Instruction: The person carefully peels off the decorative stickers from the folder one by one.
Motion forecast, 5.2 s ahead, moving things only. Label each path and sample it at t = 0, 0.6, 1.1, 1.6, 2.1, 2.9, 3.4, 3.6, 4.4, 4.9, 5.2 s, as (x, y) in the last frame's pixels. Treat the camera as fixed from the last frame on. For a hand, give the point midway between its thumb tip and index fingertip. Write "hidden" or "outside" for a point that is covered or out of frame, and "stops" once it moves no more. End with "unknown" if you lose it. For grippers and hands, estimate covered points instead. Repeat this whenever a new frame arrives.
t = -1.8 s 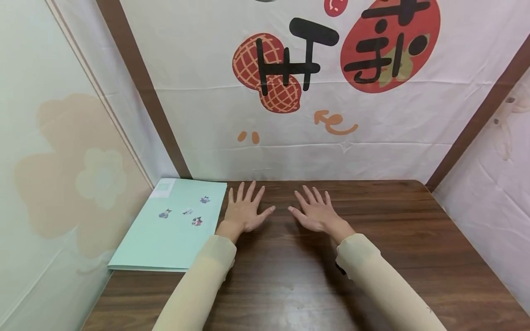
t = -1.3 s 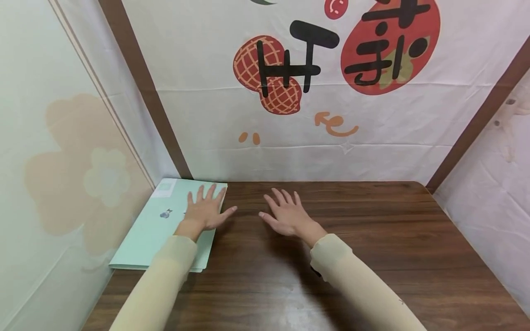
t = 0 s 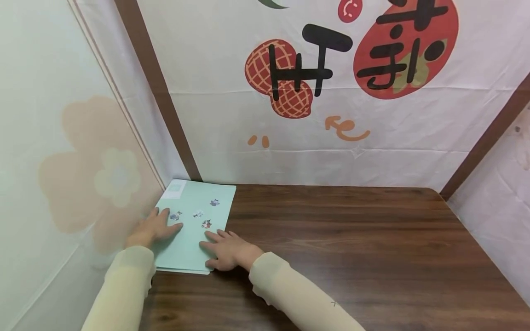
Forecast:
mint green folder: (184, 224) (193, 227) (198, 228) (209, 231) (232, 232) (261, 233) (274, 233) (281, 233) (295, 234) (306, 237) (310, 234)
left hand: (164, 216) (174, 222) (180, 225) (188, 230) (209, 235) (236, 239) (249, 240) (255, 239) (268, 240) (278, 243) (282, 240)
right hand: (192, 252) (202, 255) (209, 255) unknown

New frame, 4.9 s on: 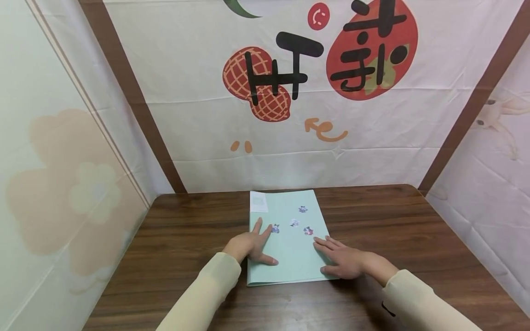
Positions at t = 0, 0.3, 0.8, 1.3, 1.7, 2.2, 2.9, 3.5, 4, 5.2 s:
right hand: (306, 256) (309, 252) (314, 256) (313, 256) (312, 255) (311, 255) (308, 231) (304, 225) stops

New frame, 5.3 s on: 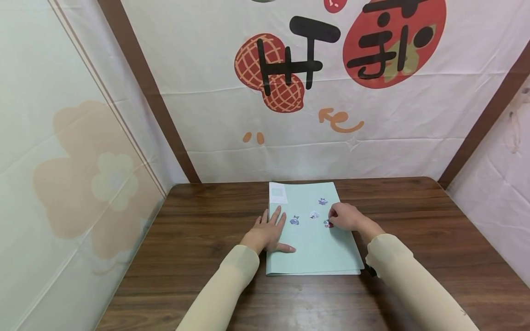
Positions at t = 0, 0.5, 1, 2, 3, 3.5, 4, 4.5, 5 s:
red and purple cartoon sticker: (328, 223) (328, 224) (328, 223) (329, 223) (331, 222) (331, 223) (342, 221) (372, 220) (385, 221)
right hand: (319, 217) (319, 217) (319, 218) (321, 218) (324, 217) (324, 218) (335, 217) (365, 215) (379, 215)

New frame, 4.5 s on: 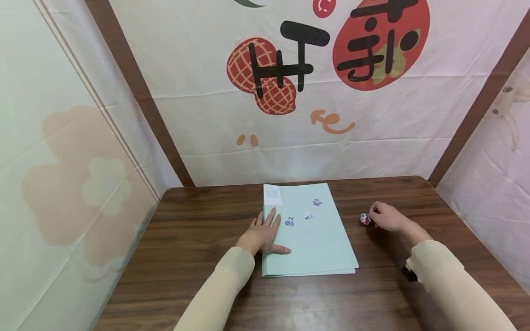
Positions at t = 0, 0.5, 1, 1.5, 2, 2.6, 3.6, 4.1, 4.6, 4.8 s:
red and purple cartoon sticker: (365, 219) (377, 219) (376, 218) stops
right hand: (358, 214) (372, 214) (370, 216) (368, 217) (366, 217) (365, 215) (364, 218) stops

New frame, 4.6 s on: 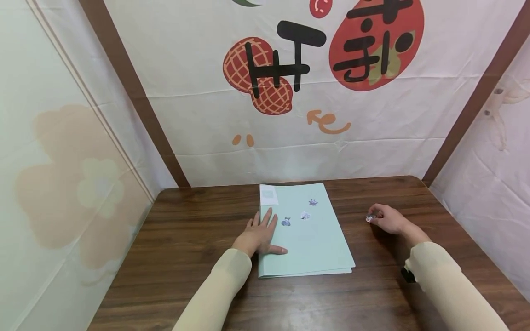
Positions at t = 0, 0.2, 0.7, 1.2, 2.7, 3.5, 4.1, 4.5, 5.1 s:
right hand: (357, 218) (357, 218) (334, 207) (314, 203) (305, 202) stops

